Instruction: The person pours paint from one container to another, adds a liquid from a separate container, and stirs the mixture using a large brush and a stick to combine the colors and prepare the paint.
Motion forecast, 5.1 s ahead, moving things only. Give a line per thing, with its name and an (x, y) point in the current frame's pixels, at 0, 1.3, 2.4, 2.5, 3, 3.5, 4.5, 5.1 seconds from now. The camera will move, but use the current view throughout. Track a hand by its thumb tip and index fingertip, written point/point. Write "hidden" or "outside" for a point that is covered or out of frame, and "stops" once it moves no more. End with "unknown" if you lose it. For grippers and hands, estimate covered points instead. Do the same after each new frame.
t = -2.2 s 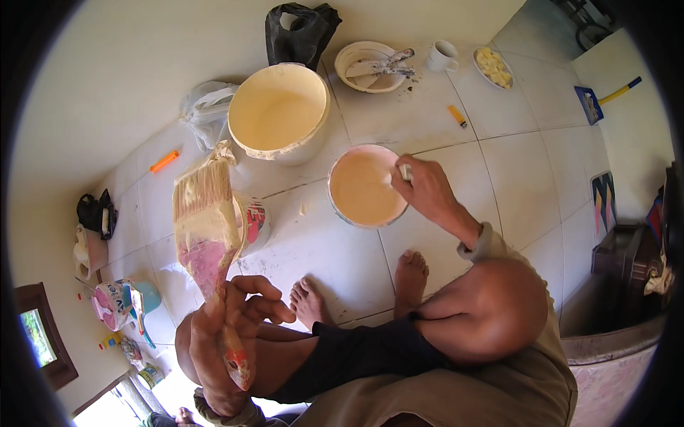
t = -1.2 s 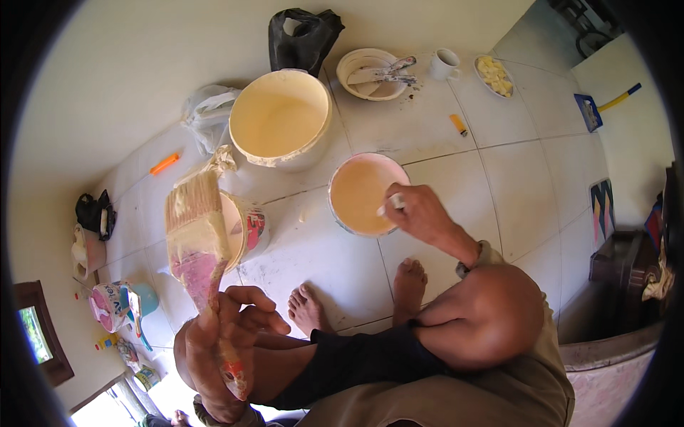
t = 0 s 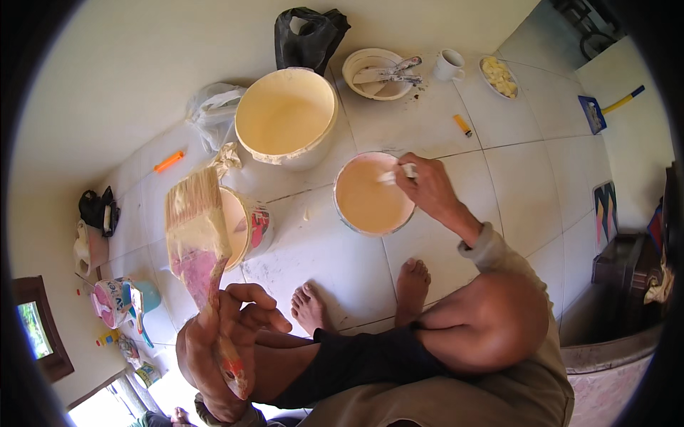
wide paintbrush with pink paint-stained handle: (200, 257) (189, 263) (179, 269) (180, 269) (176, 272) (179, 270) stops
flat paint-coated stirring stick: (394, 175) (369, 180) (432, 172) (442, 168) (450, 162) (449, 163) (380, 195) (374, 189)
left hand: (198, 305)/(234, 330) (186, 312)/(231, 301) (180, 320)/(220, 343) (182, 319)/(221, 343) (179, 324)/(218, 348) (181, 321)/(220, 345) (183, 319)/(224, 345) (187, 320)/(227, 339)
right hand: (394, 177)/(398, 175) (367, 179)/(370, 172) (471, 144)/(465, 152) (483, 136)/(475, 144) (489, 129)/(480, 139) (488, 131)/(478, 141) (379, 190)/(383, 185) (379, 188)/(380, 184)

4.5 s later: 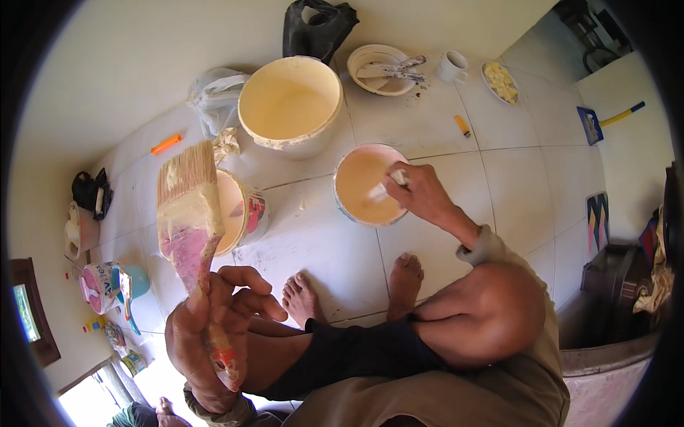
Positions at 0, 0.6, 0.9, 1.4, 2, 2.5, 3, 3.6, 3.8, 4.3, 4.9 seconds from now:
wide paintbrush with pink paint-stained handle: (191, 237) (191, 236) (189, 239) (189, 242) (205, 236) (198, 240) (200, 248) (199, 239) (191, 237) (195, 244) (204, 238)
flat paint-coated stirring stick: (386, 187) (381, 181) (382, 173) (383, 186) (387, 177) (385, 191) (384, 166) (390, 171) (385, 187) (402, 169) (377, 185)
left hand: (188, 289)/(228, 319) (192, 290)/(232, 313) (185, 289)/(242, 287) (191, 295)/(234, 318) (199, 292)/(240, 321) (196, 290)/(249, 307) (193, 297)/(241, 321) (194, 292)/(234, 318) (191, 289)/(232, 316) (195, 296)/(233, 324) (199, 285)/(240, 315)
right hand: (386, 182)/(390, 177) (386, 180)/(387, 177) (387, 170)/(390, 163) (389, 185)/(389, 179) (387, 173)/(391, 171) (387, 181)/(390, 178) (379, 165)/(384, 157) (391, 166)/(394, 163) (389, 183)/(392, 179) (400, 169)/(403, 163) (377, 185)/(379, 176)

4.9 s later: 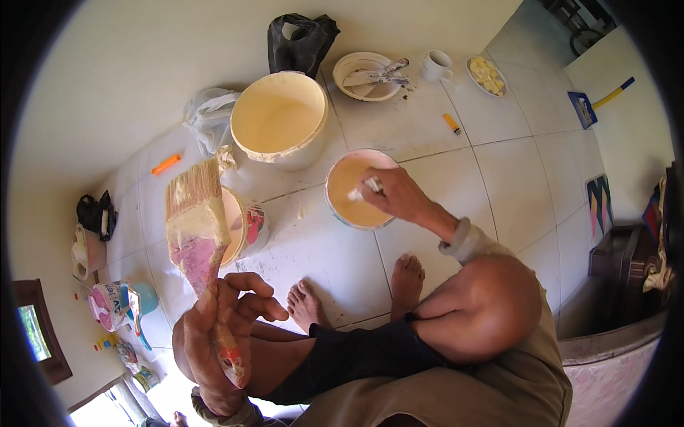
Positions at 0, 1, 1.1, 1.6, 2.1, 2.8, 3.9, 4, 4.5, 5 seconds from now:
wide paintbrush with pink paint-stained handle: (199, 248) (211, 239) (198, 248) (201, 249) (204, 249) (202, 250) (208, 249) (195, 248) (204, 244) (214, 246)
flat paint-coated stirring stick: (363, 190) (385, 170) (383, 192) (385, 170) (374, 170) (385, 192) (391, 175) (368, 183) (376, 189) (356, 172)
left hand: (196, 290)/(235, 317) (205, 287)/(250, 300) (195, 296)/(247, 302) (198, 293)/(248, 305) (203, 295)/(240, 317) (199, 293)/(238, 315) (207, 294)/(249, 312) (197, 296)/(244, 310) (202, 293)/(244, 313) (210, 292)/(247, 317)
right hand: (363, 190)/(365, 181) (385, 163)/(388, 160) (379, 186)/(379, 182) (377, 174)/(381, 171) (372, 165)/(375, 165) (379, 180)/(383, 175) (376, 173)/(381, 167) (371, 181)/(376, 175) (372, 188)/(377, 181) (352, 175)/(356, 172)

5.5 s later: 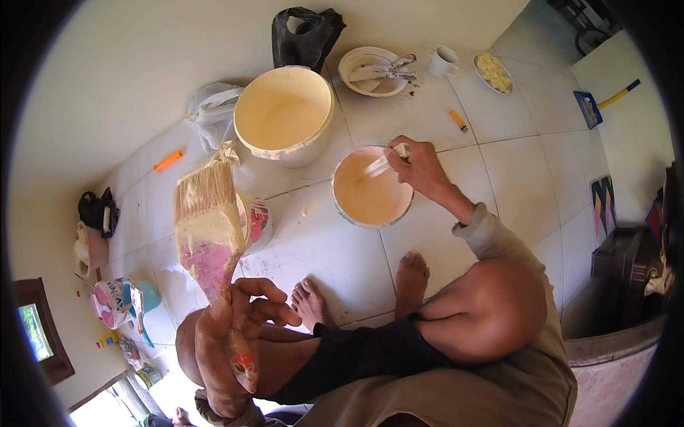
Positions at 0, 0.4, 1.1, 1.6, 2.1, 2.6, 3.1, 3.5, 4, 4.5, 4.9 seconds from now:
wide paintbrush with pink paint-stained handle: (211, 251) (213, 247) (220, 251) (197, 260) (198, 262) (204, 264) (204, 266) (245, 258) (400, 213) (417, 196) (417, 201)
flat paint-coated stirring stick: (386, 161) (391, 161) (394, 168) (384, 188) (421, 165) (448, 161) (435, 165) (403, 155) stops
left hand: (211, 296)/(249, 321) (213, 296)/(250, 321) (218, 299)/(258, 321) (209, 307)/(254, 320) (200, 312)/(246, 326) (202, 312)/(243, 334) (204, 316)/(244, 337) (240, 310)/(303, 302) (412, 245)/(425, 257) (407, 254)/(416, 265) (350, 211)/(352, 219)
right hand: (386, 155)/(388, 155) (392, 158)/(395, 155) (387, 169)/(392, 165) (383, 185)/(389, 181) (448, 135)/(444, 144) (478, 129)/(471, 138) (457, 135)/(453, 143) (413, 165)/(428, 152) (427, 233)/(413, 253) (429, 217)/(412, 218) (446, 218)/(432, 194)

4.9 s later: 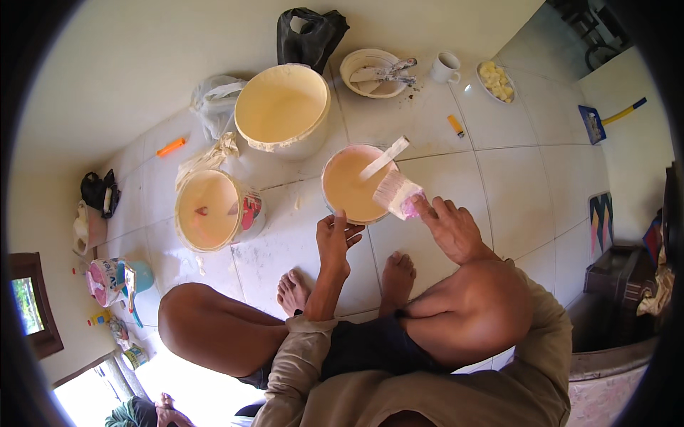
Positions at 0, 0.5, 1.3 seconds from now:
wide paintbrush with pink paint-stained handle: (404, 201) (420, 204) (452, 216)
left hand: (339, 207)/(342, 215) (342, 201)/(341, 209) (388, 161)/(380, 138)
right hand: (433, 220)/(419, 195) (450, 219)/(442, 198) (470, 227)/(468, 244)

